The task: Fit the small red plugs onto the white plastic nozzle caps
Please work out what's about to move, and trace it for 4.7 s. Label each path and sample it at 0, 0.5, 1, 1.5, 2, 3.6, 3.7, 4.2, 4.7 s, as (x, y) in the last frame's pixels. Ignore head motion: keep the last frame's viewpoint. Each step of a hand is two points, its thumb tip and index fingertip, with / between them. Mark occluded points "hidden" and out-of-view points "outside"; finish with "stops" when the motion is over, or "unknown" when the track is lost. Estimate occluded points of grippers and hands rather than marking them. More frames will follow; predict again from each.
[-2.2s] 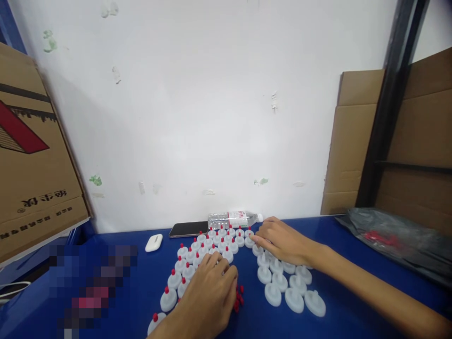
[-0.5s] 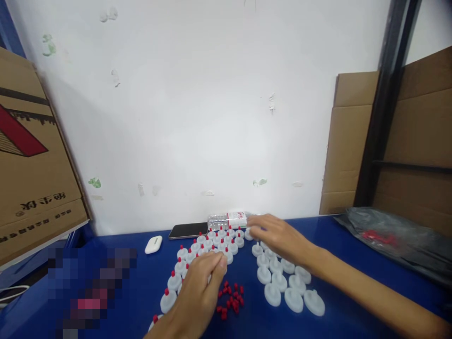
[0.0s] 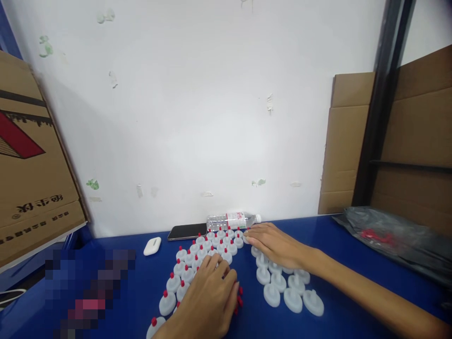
white plastic nozzle cap: hidden hidden hidden (232, 257) (235, 267) hidden hidden hidden hidden
left hand: (233, 283)/(236, 293) (230, 286)/(234, 296) (228, 282)/(235, 288) (219, 260)/(222, 260) (223, 274)/(233, 272) (227, 278)/(236, 284) (224, 273)/(235, 276) (222, 262)/(225, 266) (230, 278)/(229, 292)

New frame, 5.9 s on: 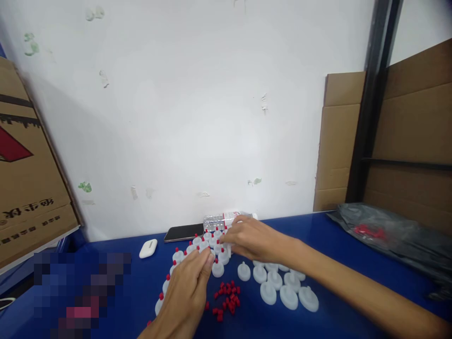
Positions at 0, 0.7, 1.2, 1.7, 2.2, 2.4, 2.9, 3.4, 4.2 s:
white plastic nozzle cap: hidden (244, 248) (225, 257) hidden hidden hidden hidden hidden hidden
left hand: (210, 258)/(211, 277) (209, 270)/(219, 262) (213, 261)/(217, 274) (221, 280)/(221, 292) (213, 269)/(218, 279) (212, 267)/(217, 278) (216, 258)/(216, 255) (220, 273)/(221, 287) (212, 264)/(217, 272)
right hand: (230, 253)/(223, 251) (241, 259)/(238, 257) (220, 276)/(218, 265) (237, 246)/(235, 240) (233, 234)/(236, 240) (231, 236)/(233, 238) (226, 270)/(223, 253) (233, 238)/(232, 236) (226, 245)/(230, 247)

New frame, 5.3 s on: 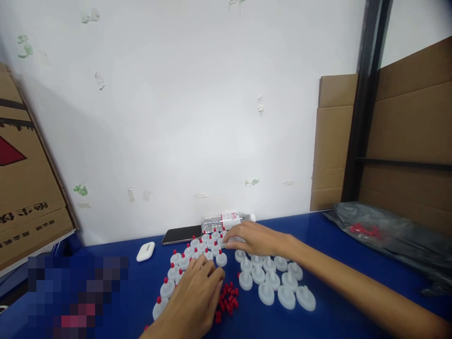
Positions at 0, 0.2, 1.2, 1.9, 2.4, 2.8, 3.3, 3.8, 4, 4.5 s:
white plastic nozzle cap: (237, 240) (237, 242) (221, 264) (205, 268) (206, 277) hidden hidden hidden hidden hidden
white plastic nozzle cap: hidden hidden hidden hidden hidden (213, 259) (223, 256) (235, 225) (246, 220) hidden
left hand: (218, 280)/(224, 288) (212, 273)/(220, 274) (210, 259)/(216, 274) (203, 262)/(202, 278) (201, 261)/(198, 283) (210, 255)/(202, 277) (214, 265)/(208, 278) (218, 264)/(208, 288) (216, 284)/(221, 281) (195, 269)/(196, 272)
right hand: (228, 247)/(226, 246) (225, 249)/(225, 253) (224, 276)/(216, 266) (224, 262)/(231, 269) (217, 268)/(220, 262) (205, 277)/(202, 260) (219, 268)/(214, 254) (233, 230)/(228, 223) (242, 223)/(240, 219) (257, 233)/(254, 226)

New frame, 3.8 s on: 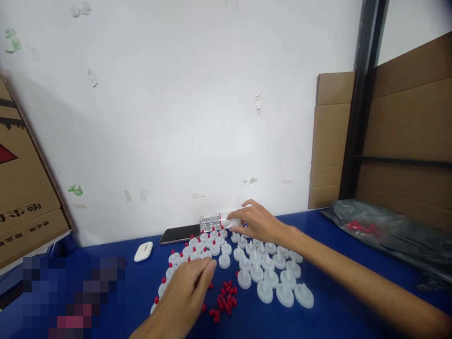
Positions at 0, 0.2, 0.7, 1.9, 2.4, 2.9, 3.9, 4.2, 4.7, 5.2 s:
white plastic nozzle cap: (234, 223) (245, 219) hidden hidden hidden hidden hidden hidden hidden hidden
left hand: (216, 263)/(207, 287) (215, 282)/(220, 280) (194, 268)/(194, 271) (207, 258)/(206, 283) (205, 265)/(212, 267) (197, 262)/(202, 265) (214, 270)/(212, 283) (211, 265)/(210, 291) (211, 252)/(205, 278) (207, 251)/(198, 272)
right hand: (232, 228)/(227, 222) (241, 221)/(239, 217) (256, 231)/(253, 224) (227, 243)/(219, 237) (256, 218)/(253, 211) (245, 213)/(247, 216) (215, 292)/(201, 251) (213, 290)/(199, 257) (208, 273)/(196, 254) (208, 260)/(201, 261)

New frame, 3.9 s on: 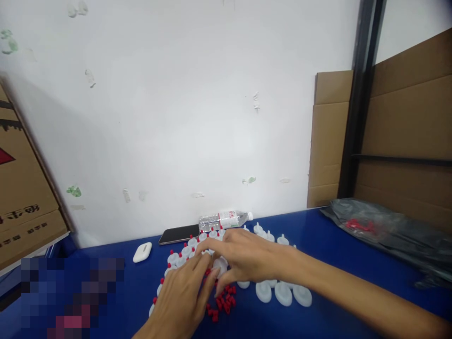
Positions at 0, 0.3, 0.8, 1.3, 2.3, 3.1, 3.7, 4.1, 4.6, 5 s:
white plastic nozzle cap: hidden hidden hidden hidden hidden hidden hidden hidden (235, 280) (235, 295)
left hand: (212, 271)/(211, 283) (209, 265)/(208, 292) (209, 252)/(203, 279) (205, 251)/(196, 273) (210, 277)/(215, 283) (200, 273)/(213, 254) (200, 266)/(212, 252) (197, 267)/(208, 258) (227, 285)/(227, 283) (225, 290)/(221, 304)
right hand: (213, 293)/(199, 252) (211, 291)/(197, 258) (206, 274)/(194, 255) (206, 261)/(198, 261) (266, 224)/(262, 220) (260, 237)/(257, 232) (259, 234)/(255, 229) (253, 217)/(250, 220) (231, 302)/(219, 261) (233, 298)/(228, 289)

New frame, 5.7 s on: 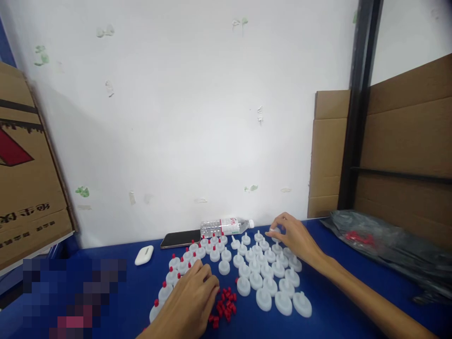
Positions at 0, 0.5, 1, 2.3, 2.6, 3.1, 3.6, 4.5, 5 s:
white plastic nozzle cap: hidden hidden hidden hidden hidden hidden hidden (222, 267) (239, 294)
left hand: (212, 286)/(218, 296) (198, 267)/(202, 276) (188, 263)/(190, 265) (229, 291)/(223, 304) (216, 286)/(216, 296) (215, 286)/(216, 295) (186, 254)/(192, 252) (211, 267)/(215, 273) (223, 295)/(229, 296)
right hand: (268, 230)/(273, 231) (269, 233)/(268, 237) (269, 224)/(269, 232) (233, 298)/(229, 296) (254, 257)/(245, 256) (287, 232)/(286, 233) (283, 231)/(288, 238) (248, 269)/(240, 238) (235, 306)/(223, 278)

